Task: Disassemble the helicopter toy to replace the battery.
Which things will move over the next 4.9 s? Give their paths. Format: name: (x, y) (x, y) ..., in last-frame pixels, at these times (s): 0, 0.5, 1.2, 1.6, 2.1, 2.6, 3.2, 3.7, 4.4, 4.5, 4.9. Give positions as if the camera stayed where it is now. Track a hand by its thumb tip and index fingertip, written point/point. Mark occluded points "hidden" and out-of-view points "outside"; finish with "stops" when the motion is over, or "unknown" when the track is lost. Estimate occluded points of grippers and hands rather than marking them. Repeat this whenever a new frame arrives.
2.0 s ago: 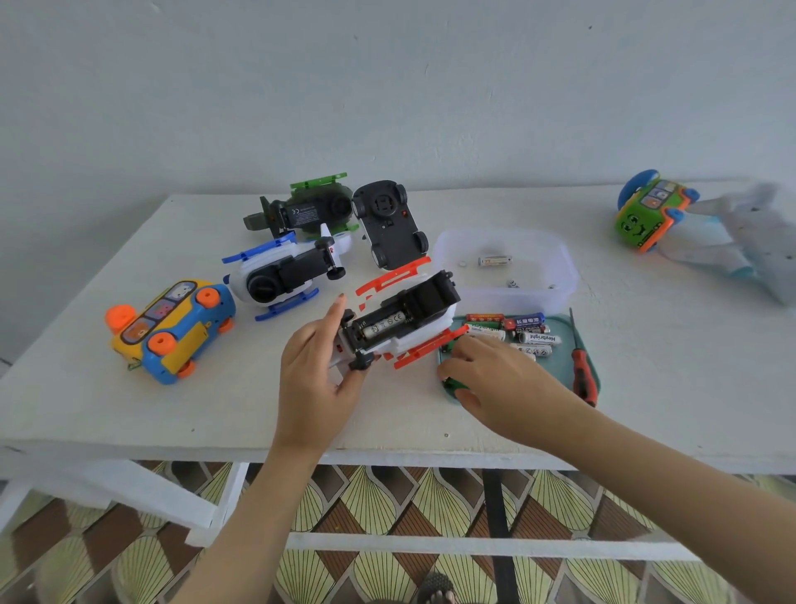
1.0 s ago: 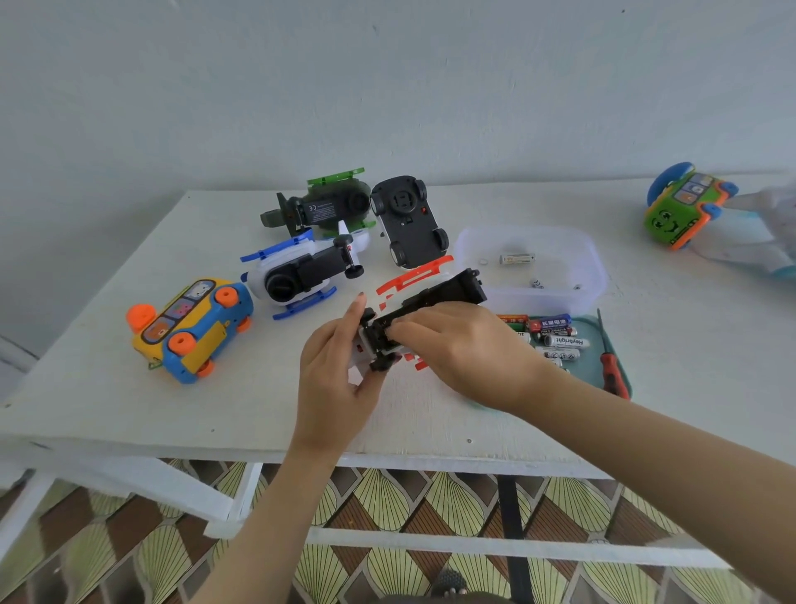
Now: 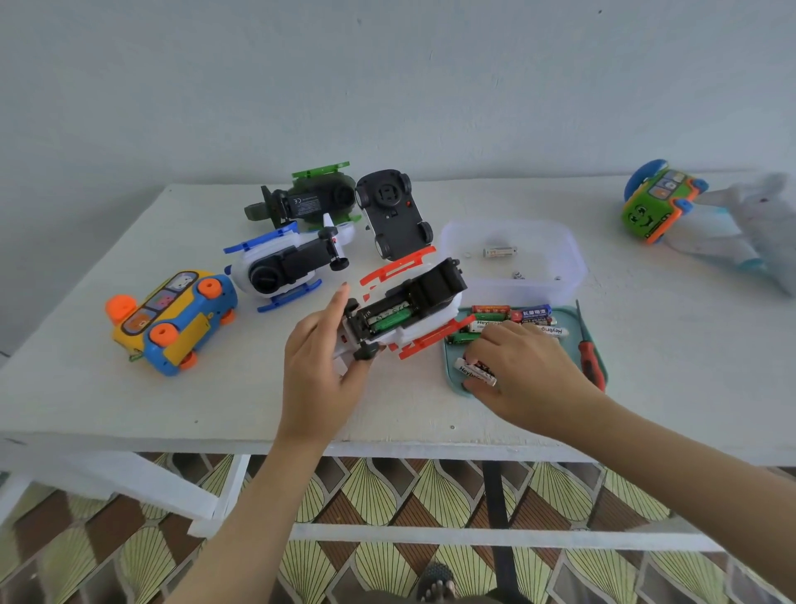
white and red toy helicopter: (403, 309) (404, 309) (393, 305) (391, 307) (387, 311) (391, 303) stops
white battery: (476, 371) (443, 365) (386, 298) (380, 292) (379, 285) (384, 304) (381, 300) (373, 305) (382, 300) (382, 300) hidden
right hand: (463, 375)/(473, 366) (436, 361)/(430, 360) (393, 293)/(396, 291) (389, 294)/(386, 282) (387, 296)/(366, 261) (390, 305)/(390, 290) (397, 293)/(393, 278) (383, 347)/(378, 288) (442, 282)/(453, 259) (428, 274)/(434, 257) (378, 322)/(369, 299)

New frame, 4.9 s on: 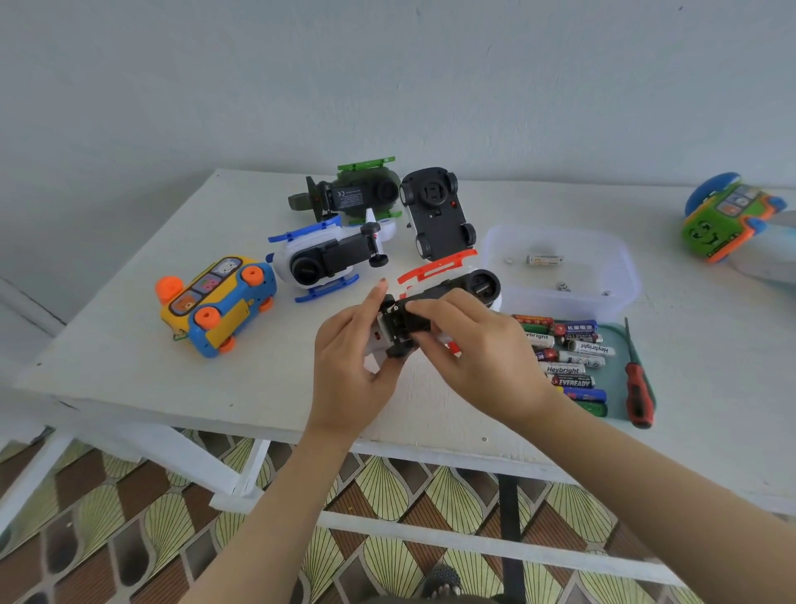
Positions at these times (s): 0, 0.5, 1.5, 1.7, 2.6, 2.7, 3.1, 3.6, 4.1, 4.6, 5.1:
red-handled screwdriver: (637, 386) (629, 359) (608, 288) (511, 304) (459, 251) (457, 250) (455, 247) (445, 253) (445, 246) (441, 250) (405, 261)
right hand: (420, 326)/(412, 301) (443, 340)/(438, 321) (585, 288)/(634, 288) (511, 294)/(518, 281) (457, 260)/(454, 217) (451, 262)/(449, 213) (450, 258)/(451, 209) (440, 266)/(435, 218) (440, 259)/(435, 208) (438, 261)/(429, 214) (413, 233)/(390, 188)

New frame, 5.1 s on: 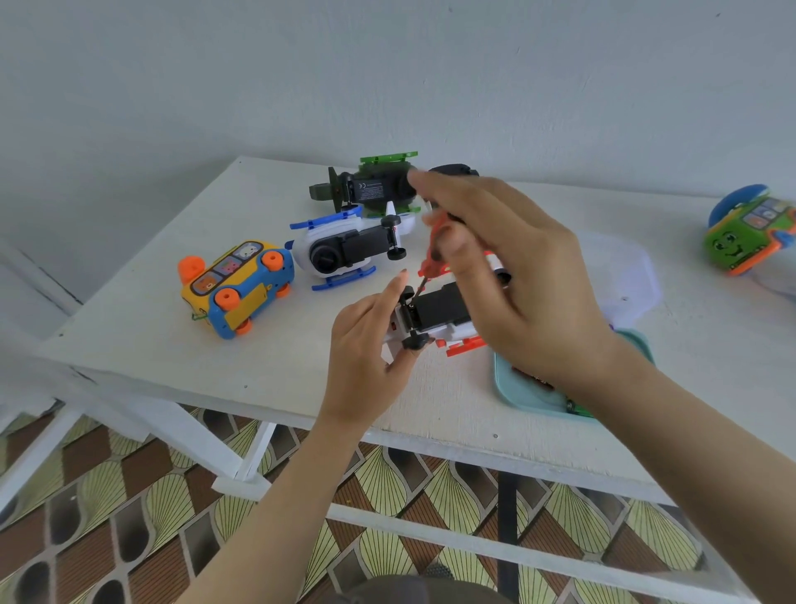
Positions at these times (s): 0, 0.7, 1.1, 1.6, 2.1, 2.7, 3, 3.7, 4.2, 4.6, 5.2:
red-handled screwdriver: (435, 249) (440, 253) (437, 248) (437, 247) (439, 254) (446, 231) (434, 253) (437, 236) (428, 239) (433, 235) (426, 249)
right hand: (446, 221)/(424, 175) (437, 208)/(430, 171) (440, 209)/(431, 164) (430, 205)/(425, 162) (423, 219)/(418, 190) (477, 182)/(434, 177) (427, 213)/(423, 172) (454, 195)/(414, 181) (438, 207)/(410, 177) (449, 201)/(411, 180) (426, 222)/(411, 167)

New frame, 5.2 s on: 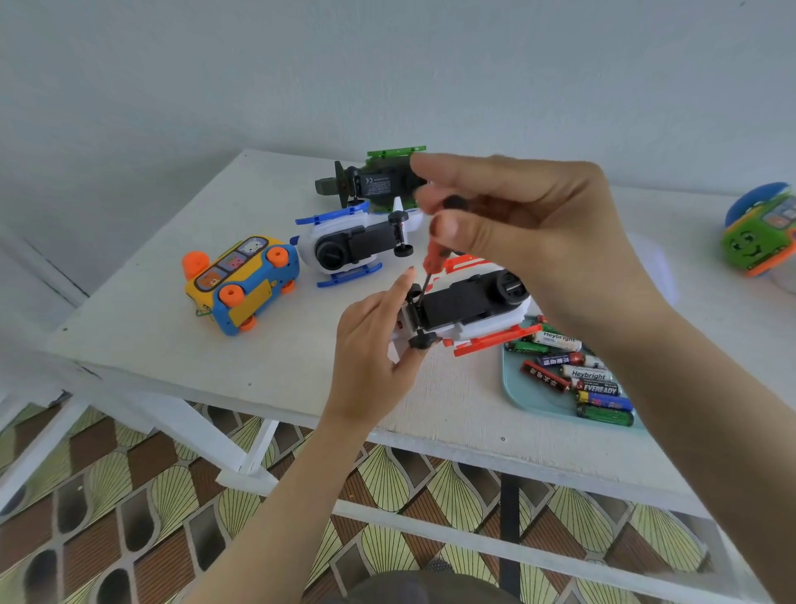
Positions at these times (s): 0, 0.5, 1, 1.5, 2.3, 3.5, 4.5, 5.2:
red-handled screwdriver: (438, 249) (439, 257) (457, 251) (463, 246) (439, 251) (455, 257) (449, 259) (454, 232)
right hand: (438, 221)/(424, 162) (418, 208)/(412, 175) (438, 199)/(432, 177) (446, 198)/(448, 167) (434, 218)/(427, 172) (437, 203)/(426, 183) (436, 209)/(427, 181) (485, 183)/(443, 209)

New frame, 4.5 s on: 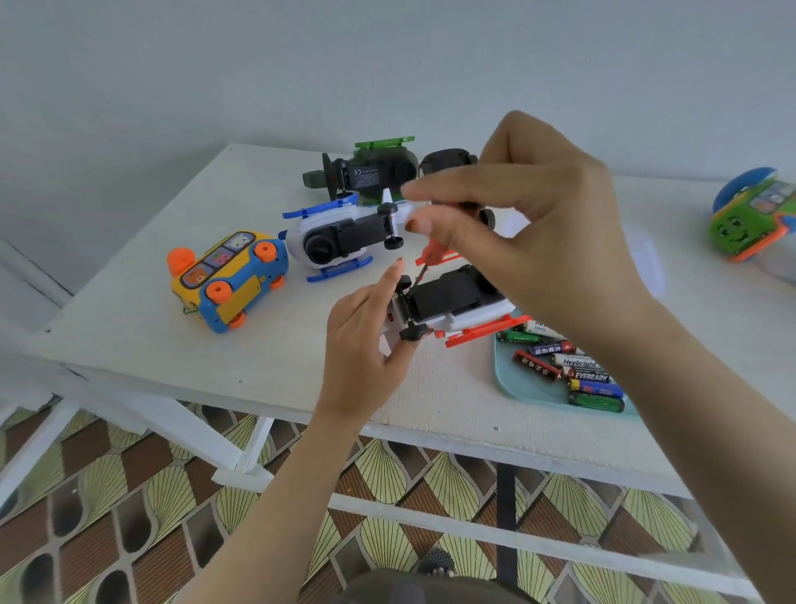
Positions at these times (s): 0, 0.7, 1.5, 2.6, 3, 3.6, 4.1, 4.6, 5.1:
white and red toy helicopter: (450, 298) (452, 298) (452, 296) (450, 298) (454, 294) (455, 294) (472, 240) (697, 236) outside
red-handled screwdriver: (437, 248) (440, 220) (436, 227) (432, 231) (535, 217) (603, 324) (591, 339) (590, 361) (590, 361)
left hand: (421, 319)/(389, 261) (424, 320)/(390, 261) (424, 318)/(390, 259) (423, 320)/(391, 264) (422, 320)/(390, 260) (423, 321)/(381, 257) (427, 263)/(386, 205) (605, 211)/(587, 159) outside/(792, 186)
right hand: (423, 198)/(414, 170) (473, 171)/(431, 198) (448, 203)/(429, 139) (402, 207)/(413, 178) (534, 180)/(547, 196) (605, 325)/(613, 316) (602, 343)/(601, 314) outside/(751, 220) outside

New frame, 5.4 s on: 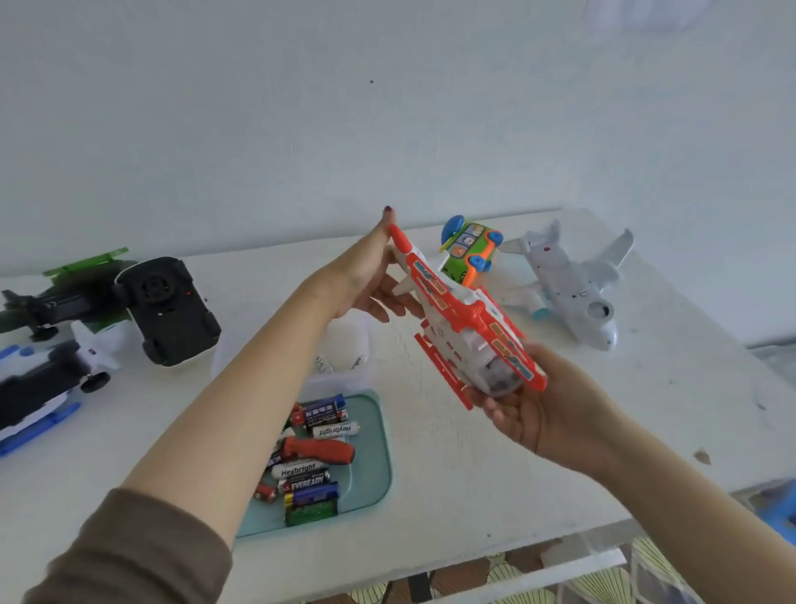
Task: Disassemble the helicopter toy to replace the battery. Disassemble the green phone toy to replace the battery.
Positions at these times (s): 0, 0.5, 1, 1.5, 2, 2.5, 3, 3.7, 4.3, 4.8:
white and red toy helicopter: (466, 330) (457, 343) (463, 344) (468, 340) stops
red-handled screwdriver: (312, 450) (312, 450) (312, 450) (312, 450) (312, 450) (312, 450) (312, 450) (312, 450) (304, 418) (315, 420)
green and orange phone toy: (469, 250) (469, 250) (469, 250) (469, 250) (463, 256) (435, 248) (377, 163) (168, 332) (103, 434) (127, 426)
left hand: (391, 207)/(421, 282) (416, 245)/(431, 282) (448, 289)/(439, 304) (458, 280)/(452, 288) (447, 240)/(434, 255) (440, 257)/(427, 257) (362, 154)/(369, 165) (142, 433)/(67, 305) (81, 518)/(1, 464) (111, 498)/(28, 451)
right hand: (500, 341)/(458, 378) (488, 362)/(468, 422) (483, 315)/(485, 354) (486, 313)/(488, 351) (486, 232)/(474, 247) (464, 224)/(446, 251) (429, 158)/(425, 167) (132, 344)/(152, 337) (260, 440)/(270, 429) (284, 448)/(301, 432)

